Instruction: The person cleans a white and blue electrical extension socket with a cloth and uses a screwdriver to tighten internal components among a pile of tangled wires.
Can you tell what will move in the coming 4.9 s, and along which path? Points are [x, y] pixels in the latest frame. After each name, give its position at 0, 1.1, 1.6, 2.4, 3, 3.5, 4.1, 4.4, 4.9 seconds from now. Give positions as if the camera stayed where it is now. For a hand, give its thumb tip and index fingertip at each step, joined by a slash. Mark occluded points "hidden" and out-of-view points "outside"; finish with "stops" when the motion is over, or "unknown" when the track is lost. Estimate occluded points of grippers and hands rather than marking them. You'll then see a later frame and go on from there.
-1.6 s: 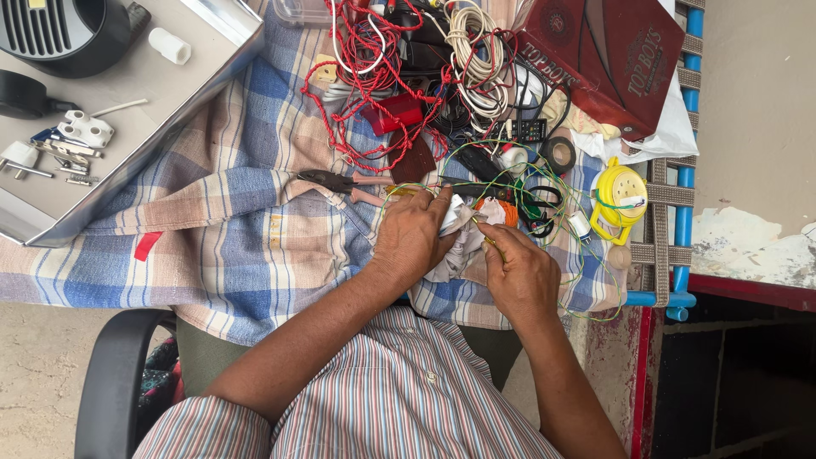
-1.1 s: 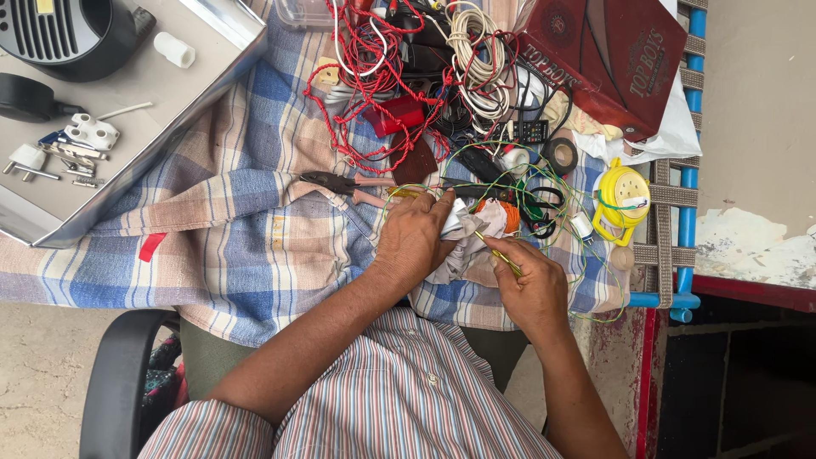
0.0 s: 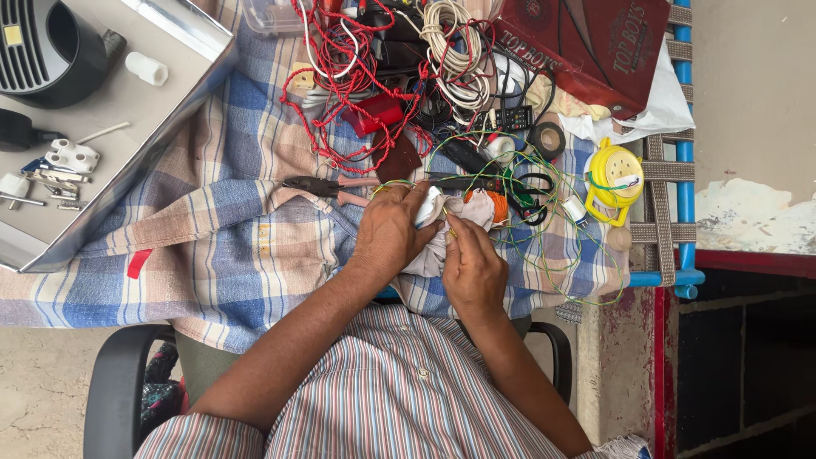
white and blue round extension socket: [423, 218] [414, 213] [410, 214] [404, 225] [409, 226] [407, 225] [402, 223] [408, 227] [408, 227]
small yellow-handled screwdriver: [451, 231] [448, 224] [443, 217] [453, 219] hidden hidden [435, 220] [448, 215] [443, 213]
left hand: [437, 228]/[424, 183] [432, 225]/[412, 176] [428, 226]/[411, 178] [419, 239]/[411, 187] [417, 241]/[413, 189] [413, 243]/[410, 188] stops
right hand: [453, 240]/[454, 219] [448, 230]/[448, 208] [448, 231]/[446, 210] [467, 234]/[458, 217] [460, 228]/[445, 210] [463, 226]/[447, 210] [443, 234]/[437, 217] [471, 234]/[452, 219] [468, 232]/[449, 217]

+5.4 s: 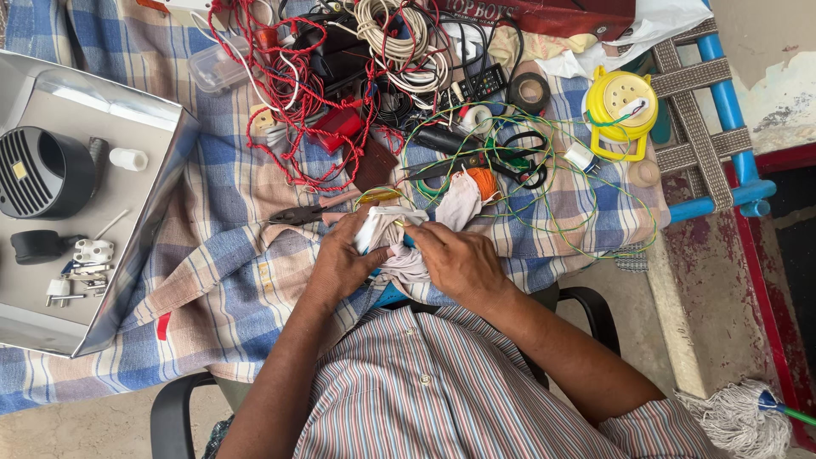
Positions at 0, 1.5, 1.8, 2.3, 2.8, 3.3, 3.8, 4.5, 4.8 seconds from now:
white and blue round extension socket: [380, 240] [365, 238] [360, 232] [350, 246] [349, 251] stops
pale pinkish-white cleaning cloth: [407, 258] [408, 240] [403, 216] [379, 243] [366, 234] [359, 232] [367, 241] [368, 257] [369, 257]
small yellow-handled screwdriver: [404, 226] [433, 227] [427, 200] [403, 212] [372, 203] [385, 247] [356, 229] hidden hidden
left hand: [394, 256]/[374, 201] [353, 229]/[336, 212] [341, 238]/[320, 216] [345, 234]/[328, 218] [354, 241]/[326, 218] [337, 231]/[324, 219] [368, 259]/[332, 220] [370, 265]/[351, 215] [368, 263]/[350, 213]
right hand: [416, 247]/[406, 225] [415, 235]/[416, 223] [421, 212]/[422, 198] [383, 227]/[388, 212] [356, 215]/[359, 201] [377, 251]/[367, 232] [374, 242]/[355, 228] [383, 237]/[357, 227] [385, 241]/[362, 228]

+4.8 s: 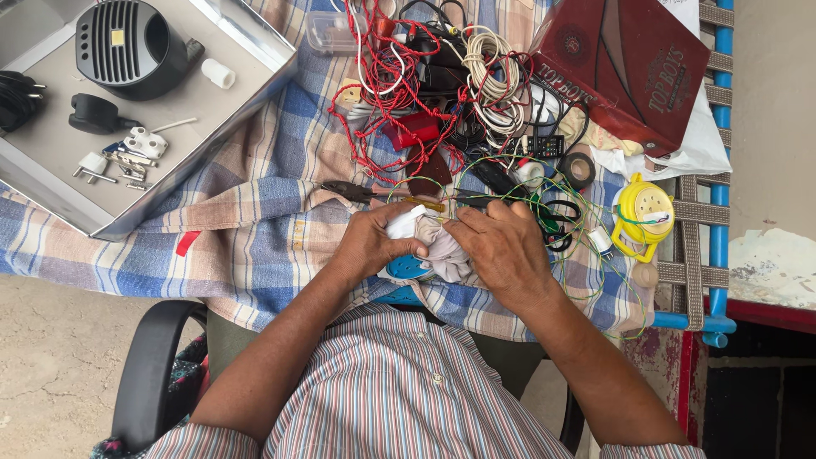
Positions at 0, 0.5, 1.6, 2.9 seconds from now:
right hand: [465, 240]/[448, 222] [465, 237]/[444, 219] [442, 247]/[442, 228] [463, 246]/[457, 230]

